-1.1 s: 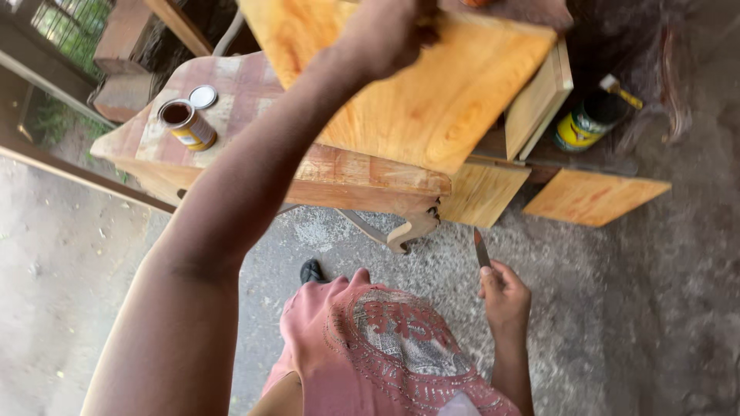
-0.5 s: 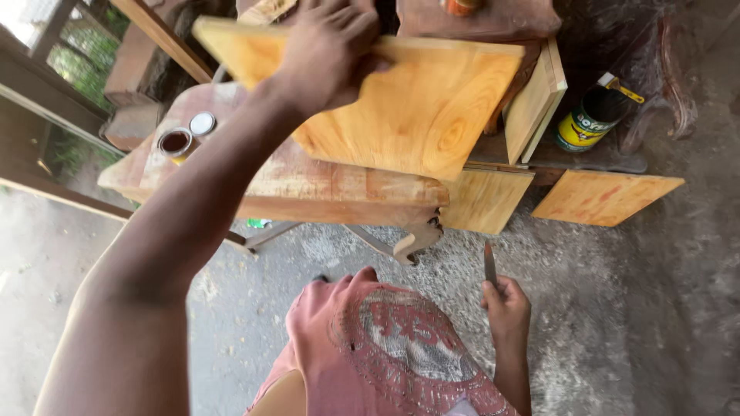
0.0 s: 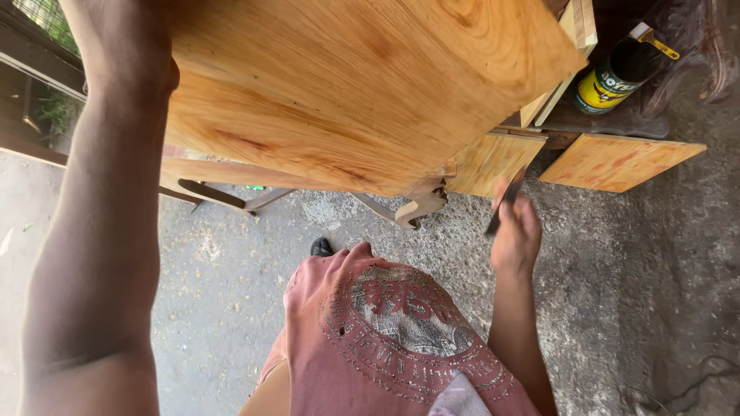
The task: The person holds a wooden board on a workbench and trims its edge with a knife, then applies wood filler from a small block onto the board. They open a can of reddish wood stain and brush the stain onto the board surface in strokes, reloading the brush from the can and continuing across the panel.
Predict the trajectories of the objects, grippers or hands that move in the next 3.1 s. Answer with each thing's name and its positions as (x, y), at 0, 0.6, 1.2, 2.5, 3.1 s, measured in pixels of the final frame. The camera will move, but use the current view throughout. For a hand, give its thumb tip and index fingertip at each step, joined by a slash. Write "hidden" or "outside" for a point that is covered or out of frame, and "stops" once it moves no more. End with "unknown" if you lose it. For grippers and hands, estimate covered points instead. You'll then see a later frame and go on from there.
square yellow wooden board: (358, 81) (319, 106) (348, 43) (333, 42) (333, 42)
small knife: (505, 202) (445, 100) (461, 74) (195, 115) (233, 122)
left hand: outside (237, 111)/(244, 124) (267, 20)/(270, 31) (228, 136)/(179, 122) (192, 140)/(160, 115)
right hand: (501, 205)/(498, 199) (448, 117)/(444, 111) (457, 79)/(458, 81) (219, 121)/(199, 111) (243, 124)/(246, 119)

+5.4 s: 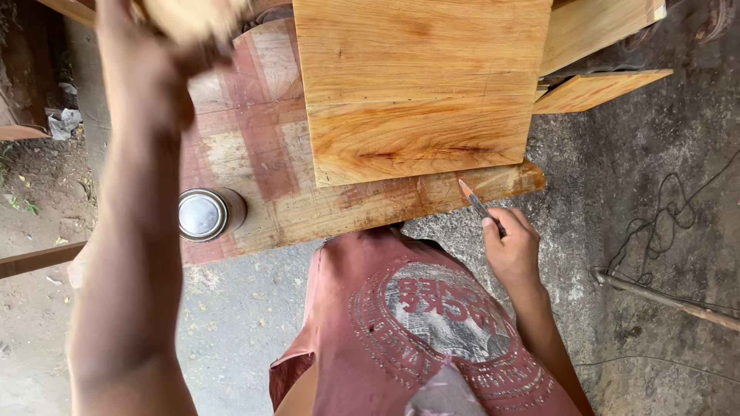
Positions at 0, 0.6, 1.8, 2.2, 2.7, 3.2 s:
small knife: (479, 206) (455, 195) (399, 141) outside outside outside
small wood block with filler: (194, 17) (349, 181) (323, 185) (315, 184) (316, 170) (316, 167)
left hand: (208, 35)/outside (333, 223)/(306, 189) (298, 213)/(297, 204) (297, 214)/(295, 202) (298, 198)/(298, 187) (294, 194)/(298, 186)
right hand: (488, 220)/(489, 211) (467, 206)/(466, 192) (416, 151)/(408, 141) outside outside outside

